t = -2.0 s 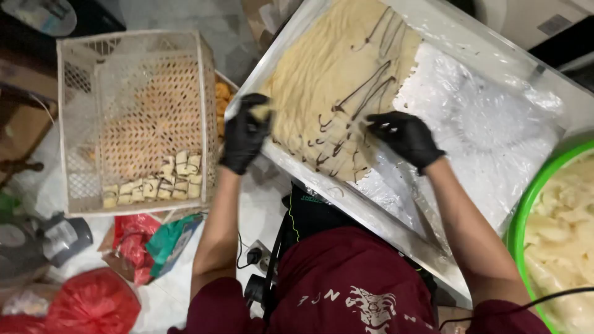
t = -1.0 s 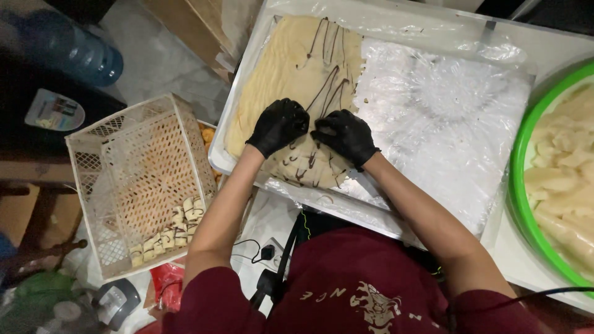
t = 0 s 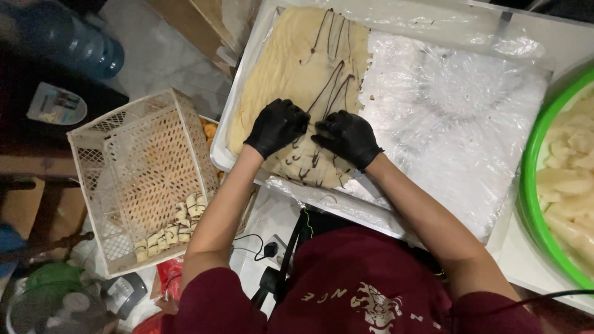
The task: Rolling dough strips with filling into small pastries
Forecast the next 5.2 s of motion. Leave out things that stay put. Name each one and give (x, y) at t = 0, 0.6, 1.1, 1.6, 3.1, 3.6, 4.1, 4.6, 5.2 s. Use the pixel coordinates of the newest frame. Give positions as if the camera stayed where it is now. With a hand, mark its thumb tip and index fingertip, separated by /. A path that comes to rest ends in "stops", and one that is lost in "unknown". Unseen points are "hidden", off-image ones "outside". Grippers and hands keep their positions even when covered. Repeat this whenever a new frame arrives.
chocolate-striped dough sheet: (316, 141) (316, 141) (315, 117) (322, 103) (455, 124) (504, 171) (519, 166) (478, 200) (462, 191)
left hand: (306, 125)/(297, 123) (309, 129)/(302, 121) (313, 127)/(314, 110) (310, 103)/(306, 96) (442, 83)/(456, 47) (501, 142)/(528, 113) (514, 142)/(545, 107) (482, 167)/(497, 140) (432, 174)/(434, 155)
right hand: (315, 137)/(319, 129) (317, 131)/(321, 125) (314, 126)/(320, 117) (321, 119)/(326, 111) (477, 94)/(480, 87) (521, 178)/(529, 142) (528, 173)/(544, 159) (496, 187)/(508, 173) (476, 152)/(496, 156)

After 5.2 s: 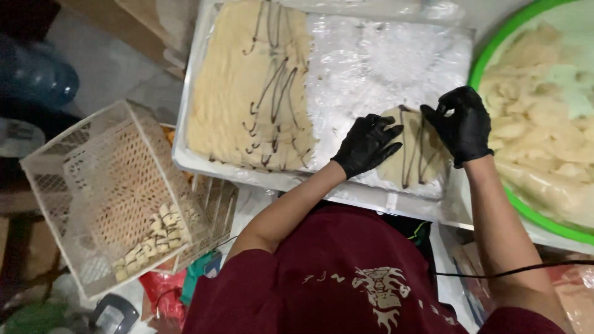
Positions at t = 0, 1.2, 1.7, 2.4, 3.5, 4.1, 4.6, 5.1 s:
chocolate-striped dough sheet: (274, 113) (274, 113) (274, 113) (271, 88) (369, 25) (461, 111) (425, 122) (411, 125)
left hand: (387, 138)/(385, 120) (262, 125)/(256, 118) (268, 119)/(260, 110) (262, 88)/(261, 86) outside (433, 101)/(442, 98) (413, 66)/(415, 56) (353, 109)/(355, 97)
right hand: (422, 111)/(440, 111) (265, 130)/(277, 120) (267, 118)/(274, 115) (281, 103)/(280, 90) (376, 0)/outside (471, 110)/(468, 97) (436, 84)/(450, 64) (358, 87)/(364, 84)

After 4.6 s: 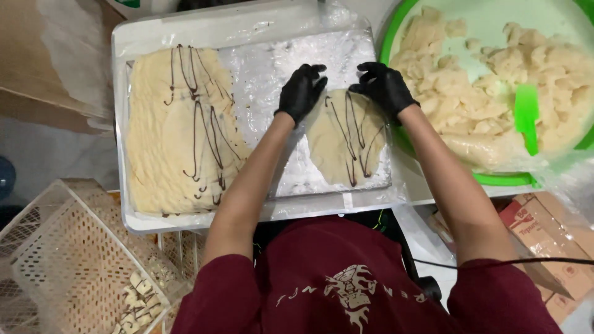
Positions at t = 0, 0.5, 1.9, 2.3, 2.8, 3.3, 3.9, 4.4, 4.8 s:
chocolate-striped dough sheet: (346, 128) (332, 142) stops
chocolate-striped dough sheet: (206, 148) (206, 148) (206, 148) (204, 147) (197, 140) (184, 71) (315, 73) (340, 100) (338, 103)
left hand: (325, 79)/(324, 69) (282, 133)/(281, 122) (217, 173)/(204, 167) (204, 166)/(197, 157) (185, 143)/(182, 136) (158, 59)/(151, 56) (299, 63)/(297, 54) (329, 62)/(332, 47) (336, 102)/(331, 89)
right hand: (350, 89)/(357, 68) (283, 109)/(288, 106) (214, 176)/(217, 166) (210, 160)/(213, 151) (216, 146)/(211, 135) (201, 53)/(202, 45) (340, 53)/(342, 45) (352, 63)/(356, 68) (347, 67)/(346, 60)

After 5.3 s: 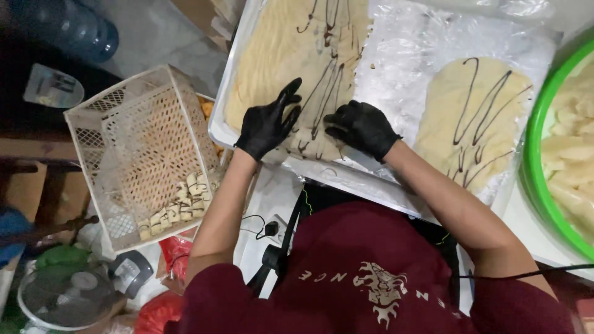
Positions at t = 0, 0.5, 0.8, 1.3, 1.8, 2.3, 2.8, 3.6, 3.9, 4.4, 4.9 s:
chocolate-striped dough sheet: (320, 100) (320, 100) (320, 100) (320, 100) (321, 101) (319, 99) (326, 53) (332, 38) (342, 9) (414, 64) (509, 107)
left hand: (300, 109)/(299, 85) (303, 132)/(301, 120) (307, 134)/(302, 124) (308, 132)/(298, 126) (309, 131)/(312, 109) (304, 105)/(305, 100) (323, 23)/(323, 17) (322, 29)/(313, 32) outside (386, 64)/(397, 1) (472, 100)/(484, 67)
right hand: (326, 129)/(331, 124) (315, 134)/(327, 129) (318, 129)/(326, 126) (307, 133)/(318, 127) (310, 123)/(319, 115) (316, 117)/(321, 106) (341, 41)/(347, 32) (335, 15)/(343, 2) outside (423, 29)/(431, 5) (522, 104)/(529, 85)

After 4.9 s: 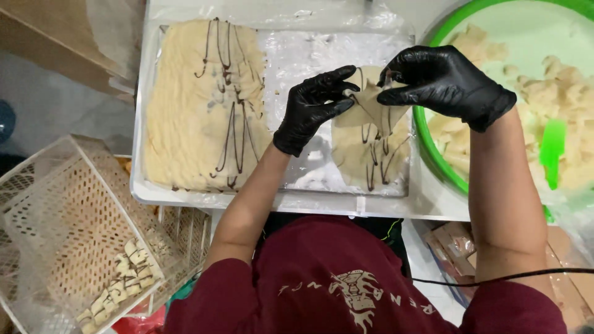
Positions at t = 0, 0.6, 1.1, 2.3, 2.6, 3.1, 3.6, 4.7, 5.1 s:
chocolate-striped dough sheet: (379, 104) (415, 106) (407, 109) (372, 82) (358, 89) (369, 83) stops
piping bag of filling: (552, 190) (552, 190) (552, 190) (552, 190) (552, 190) (552, 190) (552, 190) (536, 170) (543, 172)
left hand: (351, 104)/(350, 76) (383, 100)/(392, 73) (380, 113)/(384, 94) (362, 54)/(361, 41) (333, 53)/(331, 32) (382, 109)/(376, 83) (426, 145)/(408, 101) (578, 203)/(579, 213) (412, 200)/(426, 195)
right hand: (384, 100)/(385, 83) (421, 95)/(421, 79) (431, 103)/(428, 88) (402, 58)/(404, 37) (379, 54)/(388, 37) (465, 123)/(466, 128) (515, 222)/(521, 210) (545, 177)/(544, 181) (583, 176)/(548, 183)

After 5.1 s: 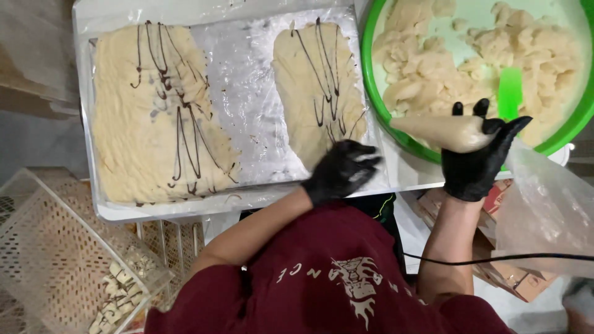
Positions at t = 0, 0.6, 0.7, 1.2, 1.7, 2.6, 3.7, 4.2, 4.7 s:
piping bag of filling: (455, 133) (379, 148) (382, 150) (395, 146) (422, 136) (380, 116) (366, 98) (376, 94) (387, 89)
left hand: (372, 176)/(384, 168) (335, 170)/(329, 142) (335, 169)/(329, 143) (341, 166)/(337, 139) (351, 160)/(350, 146) (329, 142)/(324, 120) (319, 125)/(313, 109) (323, 123)/(315, 101) (341, 112)/(338, 104)
right hand: (525, 125)/(494, 138) (420, 117)/(414, 146) (421, 115)/(414, 144) (442, 112)/(429, 138) (486, 107)/(459, 136) (440, 71)/(419, 102) (419, 56)/(397, 80) (434, 46)/(415, 77) (458, 47)/(430, 72)

